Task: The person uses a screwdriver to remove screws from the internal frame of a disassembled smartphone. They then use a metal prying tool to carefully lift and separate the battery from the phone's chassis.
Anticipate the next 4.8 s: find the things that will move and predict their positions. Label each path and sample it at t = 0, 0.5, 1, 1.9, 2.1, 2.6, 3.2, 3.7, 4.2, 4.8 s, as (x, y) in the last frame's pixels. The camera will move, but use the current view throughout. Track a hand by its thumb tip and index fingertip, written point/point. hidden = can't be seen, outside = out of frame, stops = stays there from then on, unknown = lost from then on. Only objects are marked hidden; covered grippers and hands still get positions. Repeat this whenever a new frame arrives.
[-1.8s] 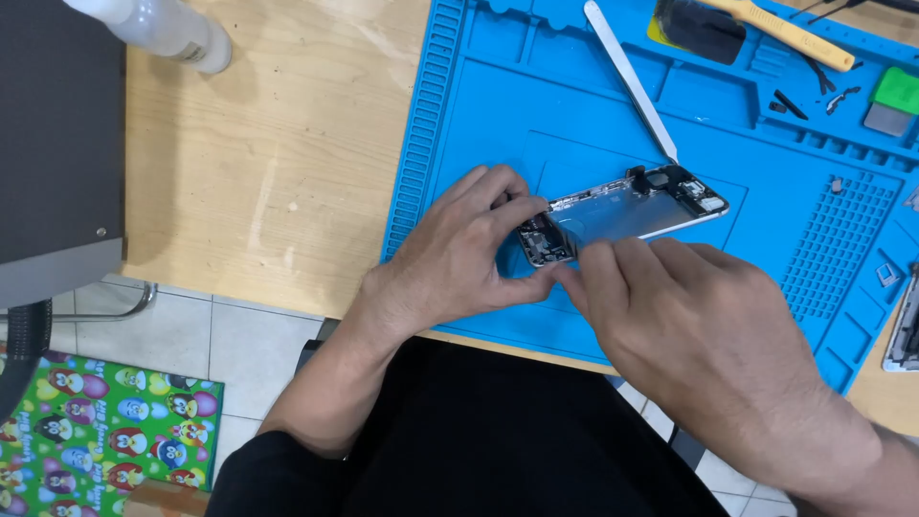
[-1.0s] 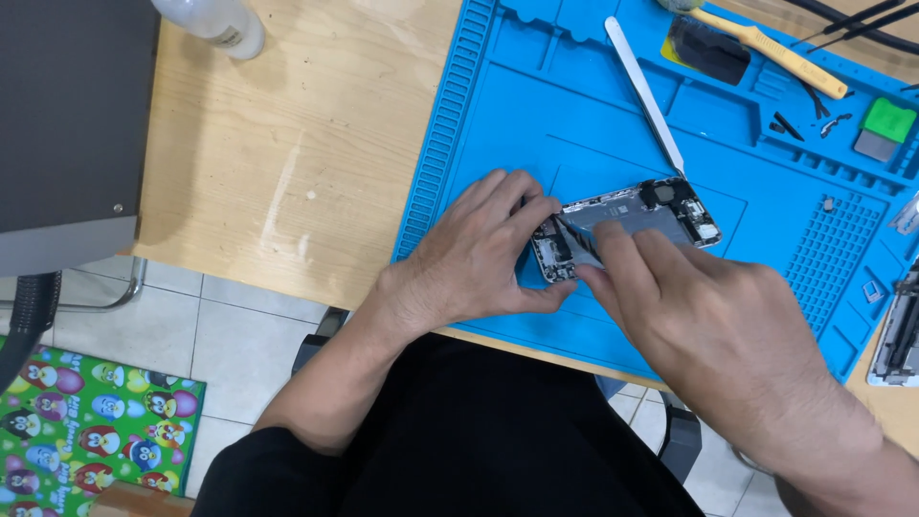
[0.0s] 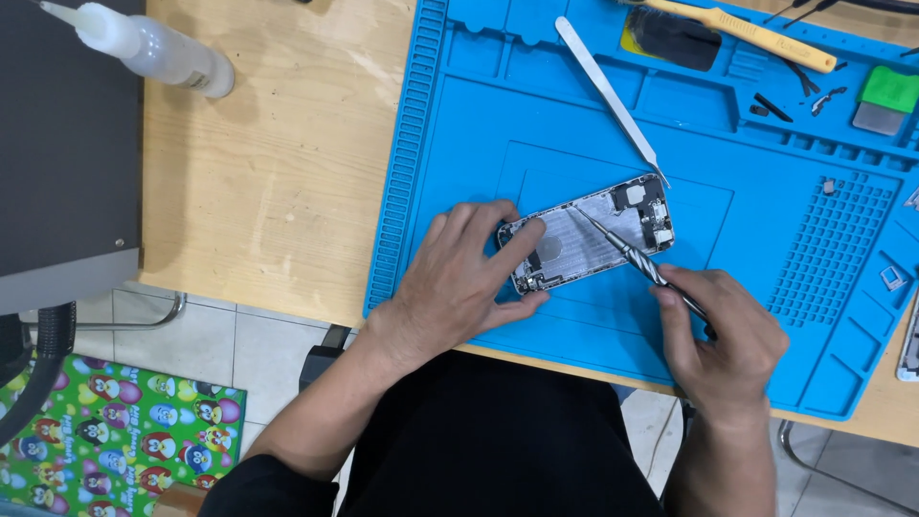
open smartphone chassis: (586, 236) (589, 234) (589, 236) (666, 375) (685, 397) (686, 404) (668, 387) (556, 237) (599, 222) (630, 254)
silver spiral-grip screwdriver: (653, 274) (656, 264) (748, 258) (765, 240) (765, 240) (765, 240) (765, 240) (756, 242) (746, 430) (687, 396)
left hand: (546, 293)/(538, 226) (549, 291)/(536, 223) (553, 294)/(528, 212) (569, 376)/(591, 319) (576, 400)/(605, 346) (584, 420)/(610, 351) (589, 396)/(610, 348) (575, 312)/(572, 210) (549, 278)/(574, 168) (552, 319)/(602, 200)
right hand: (662, 286)/(667, 273) (668, 274)/(668, 264) (763, 273)/(766, 266) (752, 381)/(835, 319) (779, 405)/(869, 358) (788, 404)/(855, 345) (782, 371)/(830, 332) (748, 285)/(780, 236) (802, 473)/(807, 440) (726, 426)/(722, 397)

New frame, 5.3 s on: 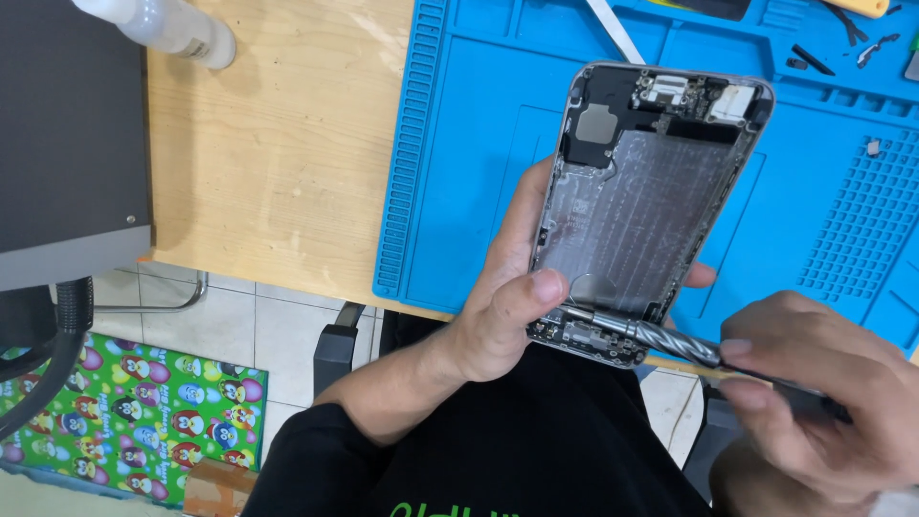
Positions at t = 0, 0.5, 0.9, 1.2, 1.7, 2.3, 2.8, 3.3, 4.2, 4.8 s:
silver spiral-grip screwdriver: (707, 355) (710, 348) (718, 355) (718, 355) (711, 351) (711, 351) (715, 354) (712, 350) (683, 342) (693, 347)
left hand: (557, 275)/(603, 156) (566, 270)/(615, 147) (575, 278)/(623, 153) (573, 277)/(619, 151) (568, 273)/(611, 146) (565, 277)/(611, 150) (569, 278)/(611, 150) (569, 276)/(612, 151) (555, 265)/(596, 146) (545, 257)/(597, 144)
right hand: (733, 386)/(736, 344) (744, 358)/(745, 339) (749, 368)/(753, 348) (752, 368)/(752, 350) (743, 362)/(746, 342) (743, 359)/(753, 338) (746, 360)/(746, 343) (745, 353)/(744, 334) (685, 371)/(694, 321) (684, 382)/(725, 316)

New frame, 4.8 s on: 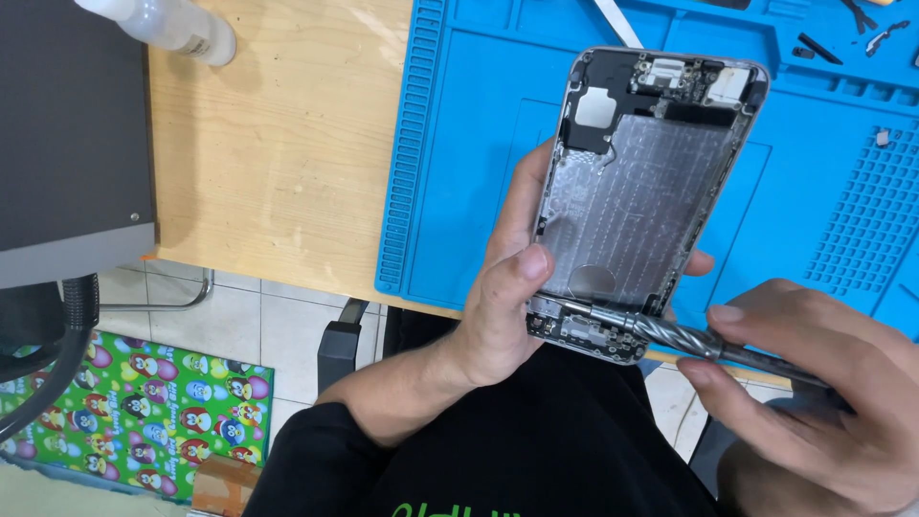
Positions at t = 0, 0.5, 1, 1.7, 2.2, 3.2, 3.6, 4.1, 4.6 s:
open smartphone chassis: (640, 208) (654, 219) (664, 220) (663, 222) (651, 201) (668, 241) (666, 239) (651, 232) (601, 232)
silver spiral-grip screwdriver: (698, 342) (720, 335) (727, 334) (717, 320) (732, 314) (674, 182) (671, 178) (779, 260) (765, 238)
left hand: (546, 251)/(600, 136) (569, 282)/(618, 152) (574, 285)/(621, 151) (582, 277)/(628, 149) (596, 255)/(613, 133) (592, 233)/(585, 190) (592, 228)/(589, 198) (589, 215)/(587, 187) (579, 249)/(562, 203)
right hand: (689, 377)/(731, 309) (734, 366)/(747, 332) (743, 360)/(757, 329) (743, 351)/(737, 307) (736, 336)/(757, 290) (740, 254)/(748, 276) (733, 254)/(747, 273) (767, 248)/(766, 240) (782, 249)/(783, 242)

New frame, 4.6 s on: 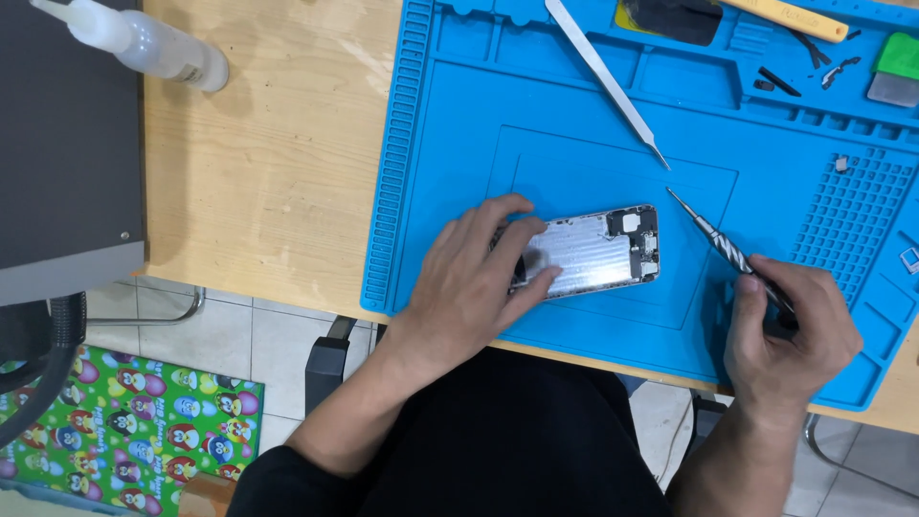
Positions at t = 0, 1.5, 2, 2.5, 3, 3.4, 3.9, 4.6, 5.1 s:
open smartphone chassis: (577, 253) (607, 228) stops
silver spiral-grip screwdriver: (737, 258) (628, 265) (627, 264) (629, 264) (611, 260) (606, 256) (611, 261) (597, 253) (598, 252)
left hand: (557, 268)/(541, 225) (580, 299)/(538, 216) (580, 297)/(539, 214) (581, 299)/(539, 214) (585, 295)/(536, 217) stops
right hand: (752, 269)/(754, 262) (638, 275)/(648, 287) (638, 275)/(648, 287) (641, 275)/(649, 283) (617, 283)/(630, 280) (603, 294)/(621, 257) (605, 295)/(633, 269) (603, 288)/(614, 261) (604, 288)/(615, 266)

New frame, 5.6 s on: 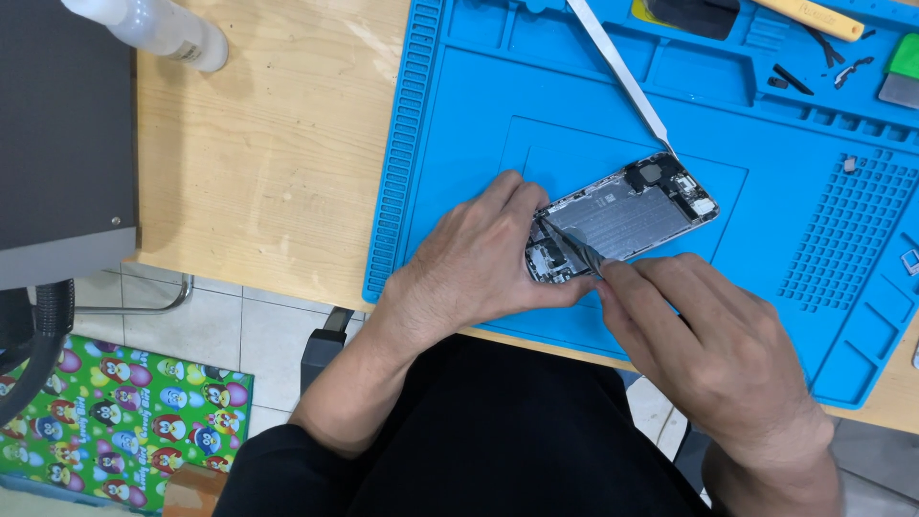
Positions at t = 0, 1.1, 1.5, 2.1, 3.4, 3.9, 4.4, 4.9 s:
silver spiral-grip screwdriver: (592, 258) (583, 257) (583, 263) (586, 262) (579, 257) (615, 252) stops
right hand: (600, 291)/(612, 276) (593, 295)/(597, 279) (582, 295)/(599, 282) (589, 299)/(602, 281) (584, 291)/(595, 275) (617, 287)/(637, 269) (615, 286)/(632, 262) (606, 291)/(631, 258)

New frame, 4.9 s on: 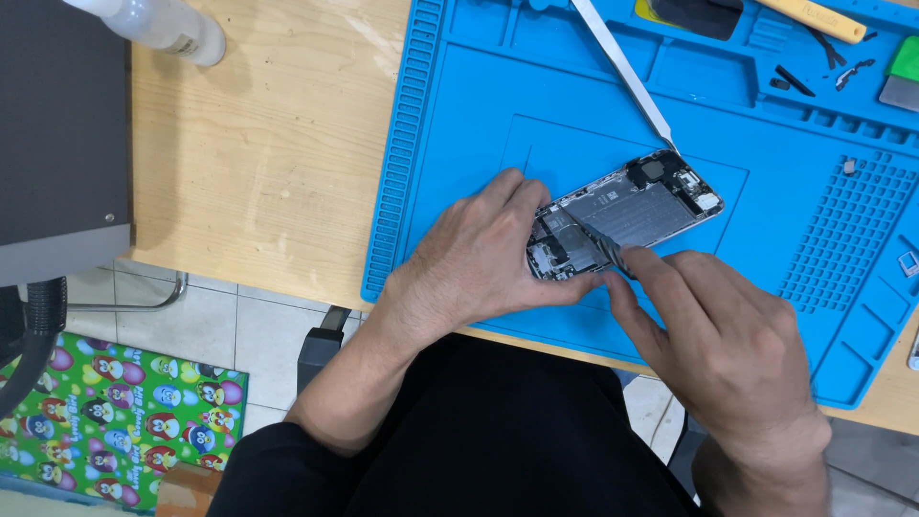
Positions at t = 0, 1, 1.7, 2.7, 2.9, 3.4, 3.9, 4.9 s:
open smartphone chassis: (622, 215) (622, 217) (621, 217) (599, 231) (613, 240) (616, 252) (610, 248) (635, 337)
silver spiral-grip screwdriver: (612, 251) (608, 250) (608, 253) (745, 285) (797, 273) (773, 281) (768, 279) (732, 259)
left hand: (600, 290)/(538, 215) (596, 287)/(540, 217) (596, 288)/(539, 218) (565, 279)/(555, 201) (565, 265)/(572, 207) (565, 246)/(574, 229) (564, 241)/(564, 227) (634, 310)/(636, 264)
right hand: (606, 291)/(632, 258) (610, 289)/(622, 261) (614, 280)/(622, 251) (744, 294)/(764, 287) (806, 292)/(826, 279) (787, 297)/(795, 287) (783, 293)/(785, 285) (664, 324)/(657, 307)

